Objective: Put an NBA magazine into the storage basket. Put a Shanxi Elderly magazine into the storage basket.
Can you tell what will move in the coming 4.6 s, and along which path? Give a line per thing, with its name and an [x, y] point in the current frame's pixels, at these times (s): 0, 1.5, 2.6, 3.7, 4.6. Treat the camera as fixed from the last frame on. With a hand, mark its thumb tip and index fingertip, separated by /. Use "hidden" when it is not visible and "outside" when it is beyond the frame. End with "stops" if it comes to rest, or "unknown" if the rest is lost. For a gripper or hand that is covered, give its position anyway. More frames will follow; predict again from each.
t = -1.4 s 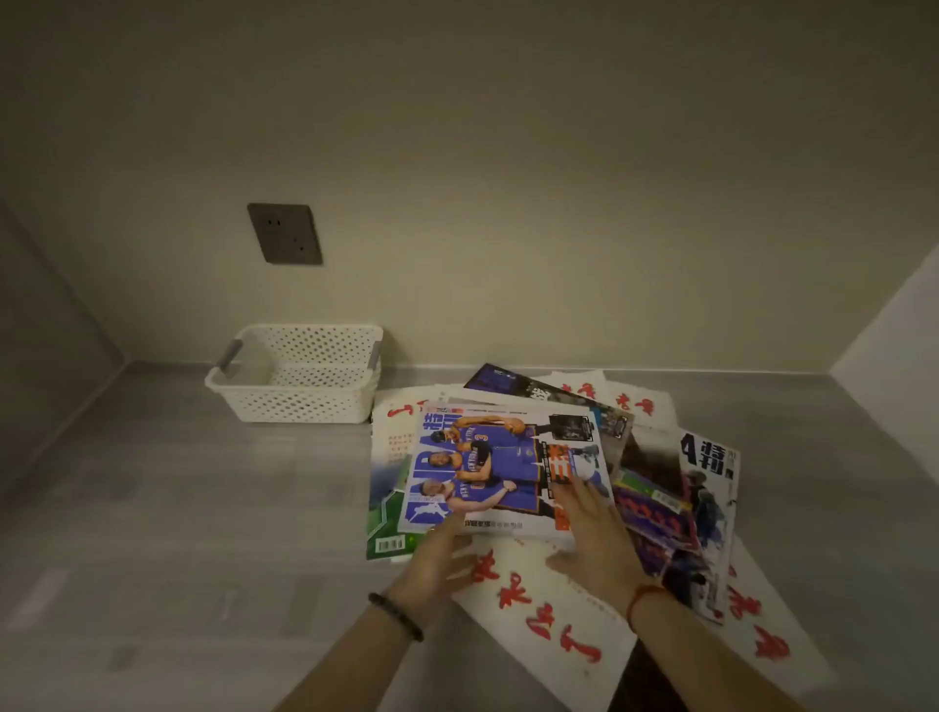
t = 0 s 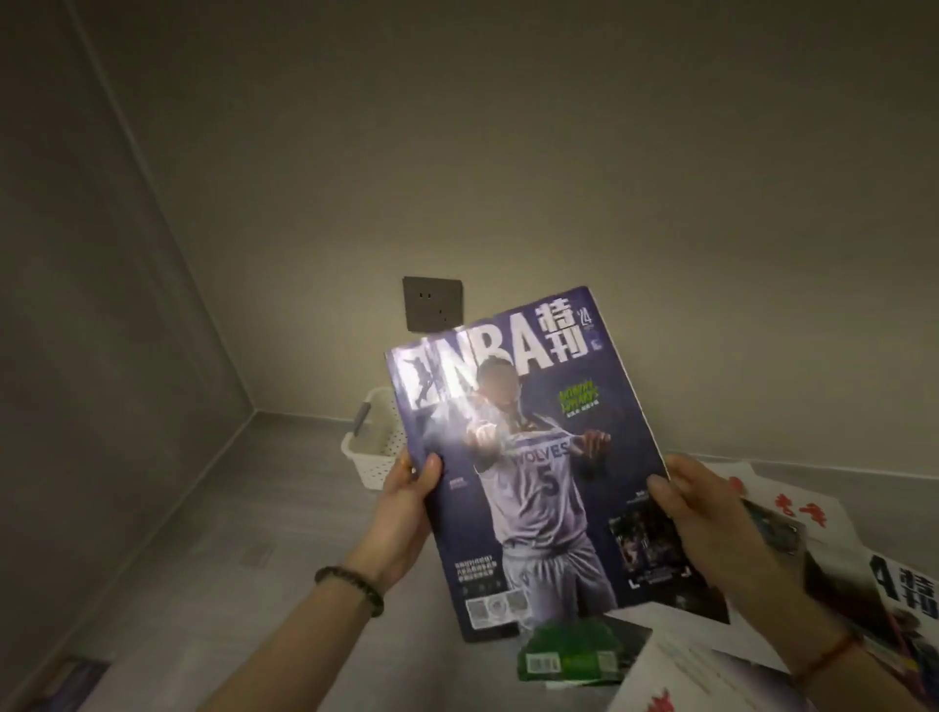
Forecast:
purple NBA magazine with Wolves player: [521, 462] [430, 355] [452, 371] [452, 371] hidden
Shanxi Elderly magazine with green landscape: hidden hidden [671, 558] [636, 470] [434, 354]
left hand: [440, 458]/[454, 433] [386, 368]/[386, 392] [577, 566]/[571, 565] [552, 496]/[558, 471] [379, 374]/[377, 371]
right hand: [645, 476]/[639, 485] [498, 387]/[493, 398] [692, 657]/[695, 583] [726, 492]/[723, 511] [499, 377]/[491, 382]

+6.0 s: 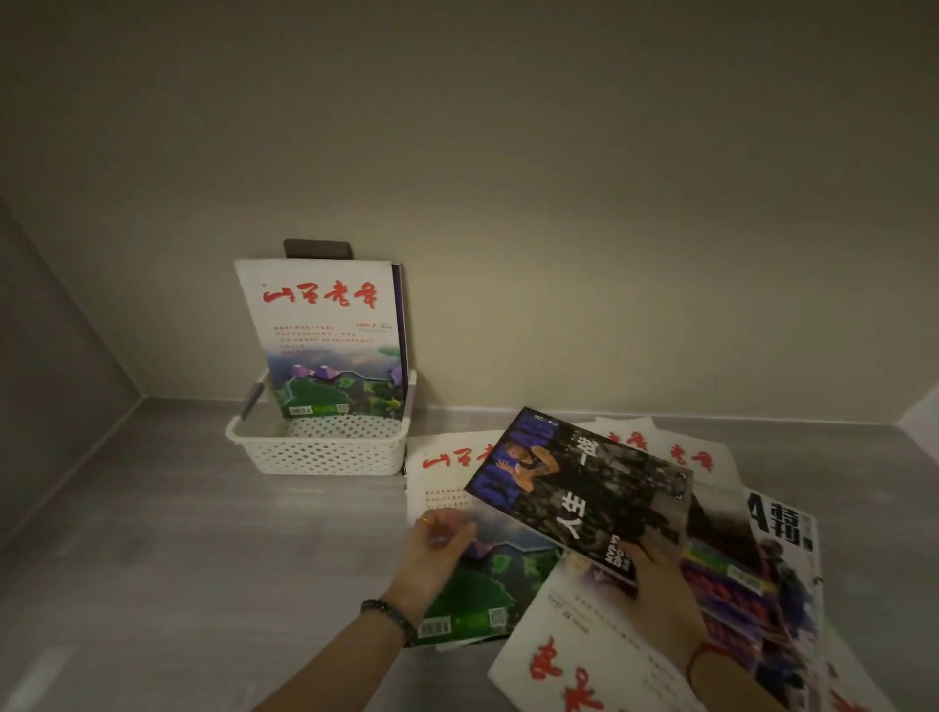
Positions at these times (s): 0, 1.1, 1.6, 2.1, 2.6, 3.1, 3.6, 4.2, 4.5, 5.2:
white NBA playoffs magazine: [580, 492] [546, 563] [508, 568] [519, 554] [475, 468] [327, 291] [319, 314] [332, 341] stops
Shanxi Elderly magazine with purple night scene: [624, 631] [624, 631] [624, 631] [624, 631] [624, 631] [624, 631] [624, 631] [624, 631] [624, 631] [729, 686]
left hand: [474, 519]/[466, 518] [438, 576]/[404, 586] [419, 523]/[473, 527] [456, 534]/[508, 551] [381, 476]/[385, 464] [242, 300]/[236, 289] [257, 326]/[252, 319] [269, 357]/[257, 352] [329, 448]/[325, 439] [566, 622]/[565, 614]
right hand: [597, 577]/[610, 540] [657, 493]/[650, 512] [529, 568]/[516, 559] [501, 522]/[500, 516] [543, 427]/[531, 430] [397, 311]/[401, 308] [379, 321]/[370, 317] [417, 370]/[416, 359] [527, 446]/[527, 433] [709, 695]/[724, 674]

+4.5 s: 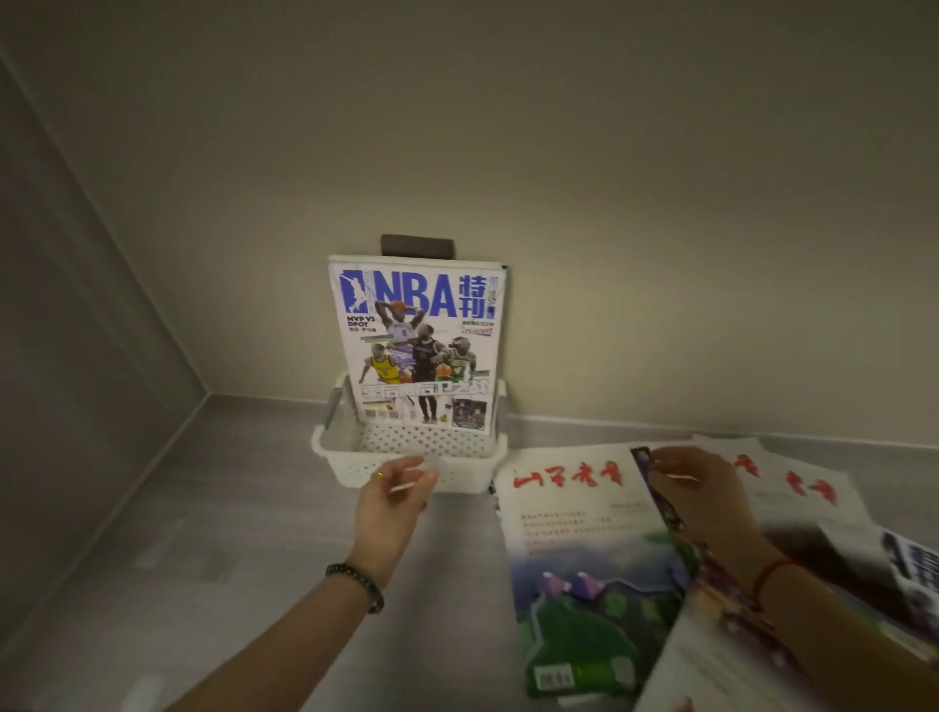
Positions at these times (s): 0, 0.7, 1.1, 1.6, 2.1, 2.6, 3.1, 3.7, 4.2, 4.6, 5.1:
Shanxi Elderly magazine with purple night scene: [741, 646] [734, 680] [782, 616] [713, 467] [507, 399] [425, 321] [432, 350] [421, 351] stops
Shanxi Elderly magazine with green landscape: [590, 565] [590, 565] [590, 565] [590, 565] [590, 565] [590, 565] [590, 565] [590, 565] [601, 567] [651, 600] [603, 455]
left hand: [434, 472]/[426, 460] [711, 685]/[718, 681] [923, 661]/[914, 530] [696, 459]/[686, 465] [402, 399]/[429, 406] [334, 324]/[338, 323] [355, 355]/[346, 358] [433, 459]/[426, 466] [557, 597]/[542, 585] [614, 627]/[598, 578] [528, 497]/[538, 466]
right hand: [651, 477]/[649, 461] outside outside outside [595, 450]/[586, 453] [486, 344]/[482, 353] [487, 364]/[494, 363] [658, 472]/[655, 450] [733, 654]/[714, 612] [760, 645]/[745, 624] [692, 470]/[685, 478]

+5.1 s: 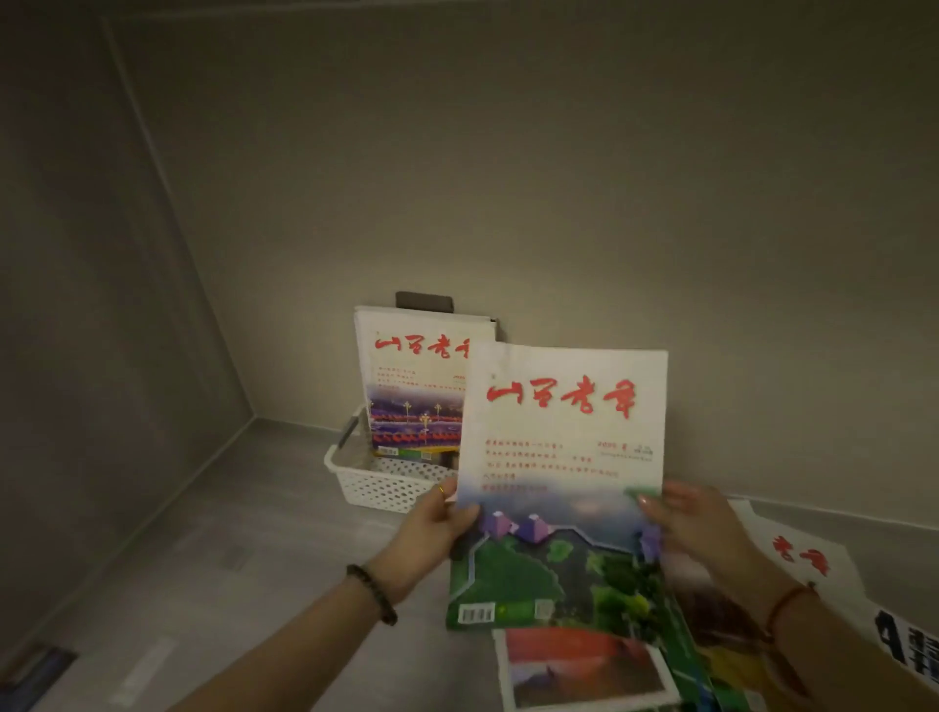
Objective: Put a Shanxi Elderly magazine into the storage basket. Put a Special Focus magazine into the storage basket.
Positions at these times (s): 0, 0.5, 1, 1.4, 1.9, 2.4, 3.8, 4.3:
Shanxi Elderly magazine with green landscape: [560, 484] [433, 355] [437, 400] [432, 392] [485, 410] stops
Special Focus magazine with red sunset: [580, 668] [580, 668] [580, 668] [580, 668] [580, 668] [582, 582] [375, 341] [392, 376]
left hand: [480, 507]/[492, 482] [353, 355]/[359, 353] [376, 390]/[366, 379] [381, 389]/[381, 382] [401, 502]/[406, 497] [517, 601]/[528, 600] [358, 371]/[362, 369] [373, 404]/[365, 406]
right hand: [636, 503]/[631, 511] [487, 375]/[485, 376] [486, 411]/[498, 402] [470, 417]/[487, 389] [598, 543]/[603, 526] [593, 663]/[603, 603] [468, 384]/[467, 386] [475, 418]/[472, 416]

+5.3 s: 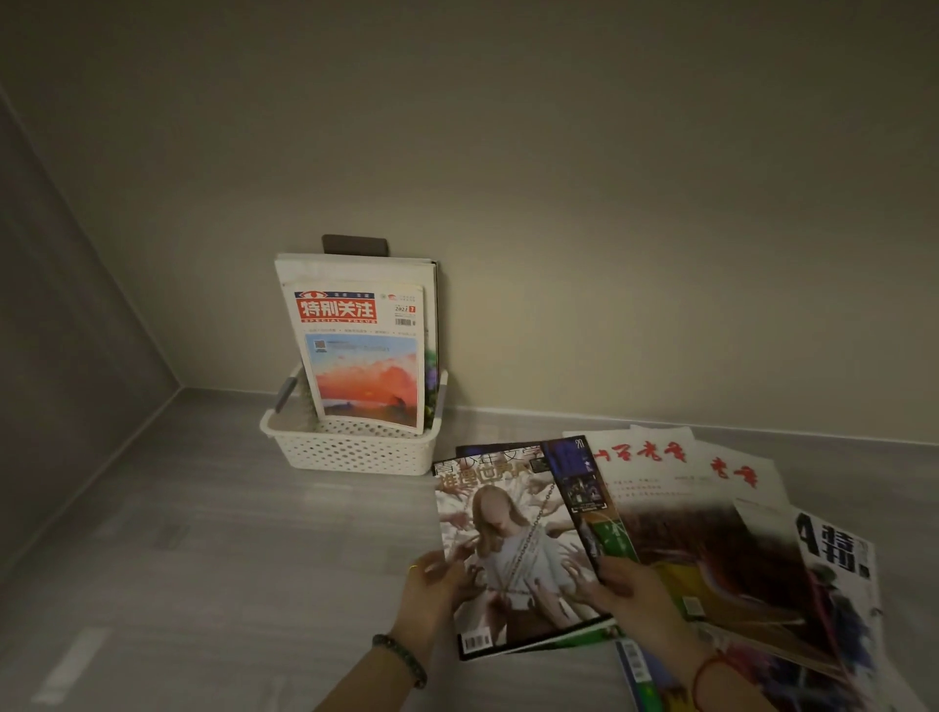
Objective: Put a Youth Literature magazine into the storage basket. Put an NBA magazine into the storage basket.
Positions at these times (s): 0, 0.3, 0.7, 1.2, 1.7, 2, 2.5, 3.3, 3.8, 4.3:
Youth Literature magazine with girl on cover: [516, 551] [532, 582] [503, 471] [366, 308] [369, 364] [368, 364] [360, 360] stops
dark NBA magazine with green court: [590, 506] [590, 506] [590, 506] [590, 506] [590, 506] [590, 506] [561, 548] [557, 545] [510, 417] [369, 320]
left hand: [465, 564]/[468, 567] [476, 581]/[483, 575] [436, 476]/[450, 456] [291, 315]/[292, 312] [316, 372]/[306, 372] [314, 371]/[294, 374] [418, 491]/[419, 501] [499, 559]/[501, 528] [420, 445]/[421, 413] [282, 329]/[285, 322]
right hand: [585, 593]/[587, 575] [593, 603]/[603, 593] [559, 506]/[545, 491] [419, 336]/[410, 323] [401, 368]/[399, 381] [433, 387]/[435, 376] [588, 521]/[593, 515] [621, 586]/[623, 579] [560, 435]/[553, 425] [414, 344]/[410, 338]

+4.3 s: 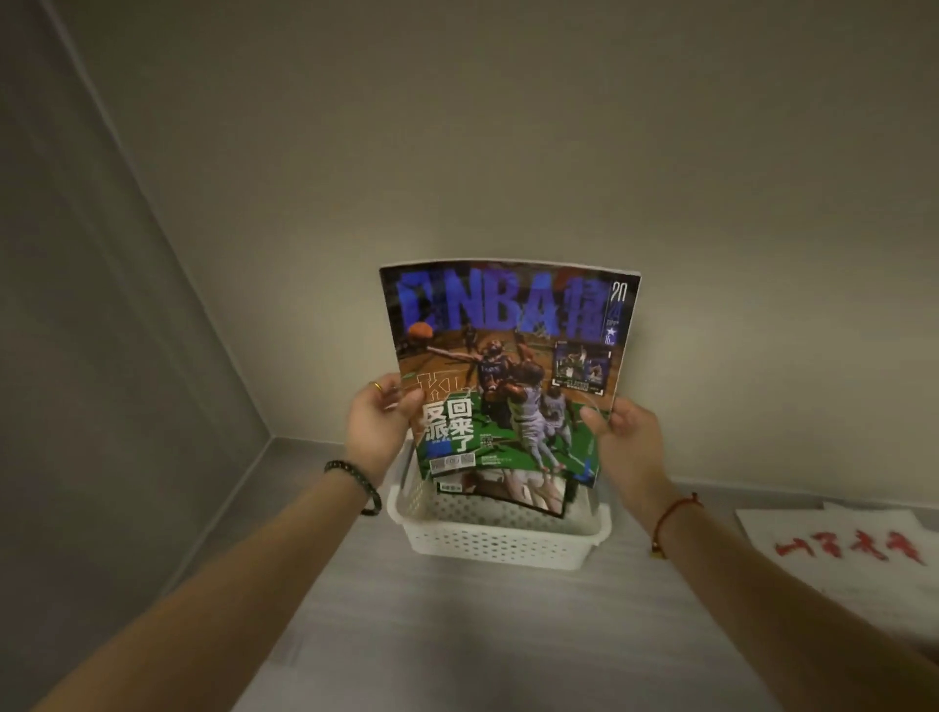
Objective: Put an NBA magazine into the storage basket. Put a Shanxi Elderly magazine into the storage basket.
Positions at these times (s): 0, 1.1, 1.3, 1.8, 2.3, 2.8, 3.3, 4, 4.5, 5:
dark NBA magazine with green court: [506, 374] [492, 420] [492, 420] [492, 420] [492, 420] [492, 420] [492, 420] hidden hidden hidden
Shanxi Elderly magazine with autumn forest: [836, 573] [836, 573] [836, 573] [848, 634] [886, 623] [707, 494] [511, 377] [508, 424] [496, 420] [496, 420]
Shanxi Elderly magazine with autumn forest: outside outside outside outside outside outside outside outside outside [913, 659]
left hand: [418, 394]/[421, 385] [608, 567]/[584, 546] [772, 678]/[731, 643] outside outside/[920, 703] [652, 550]/[668, 529] [418, 396]/[420, 393] [435, 429]/[435, 417] [508, 471]/[482, 449] [846, 600]/[827, 609]
right hand: [582, 414]/[574, 404] [881, 678]/[867, 636] outside outside outside [900, 541]/[891, 516] [597, 400]/[596, 399] [573, 434]/[583, 418] [750, 550]/[773, 504] outside

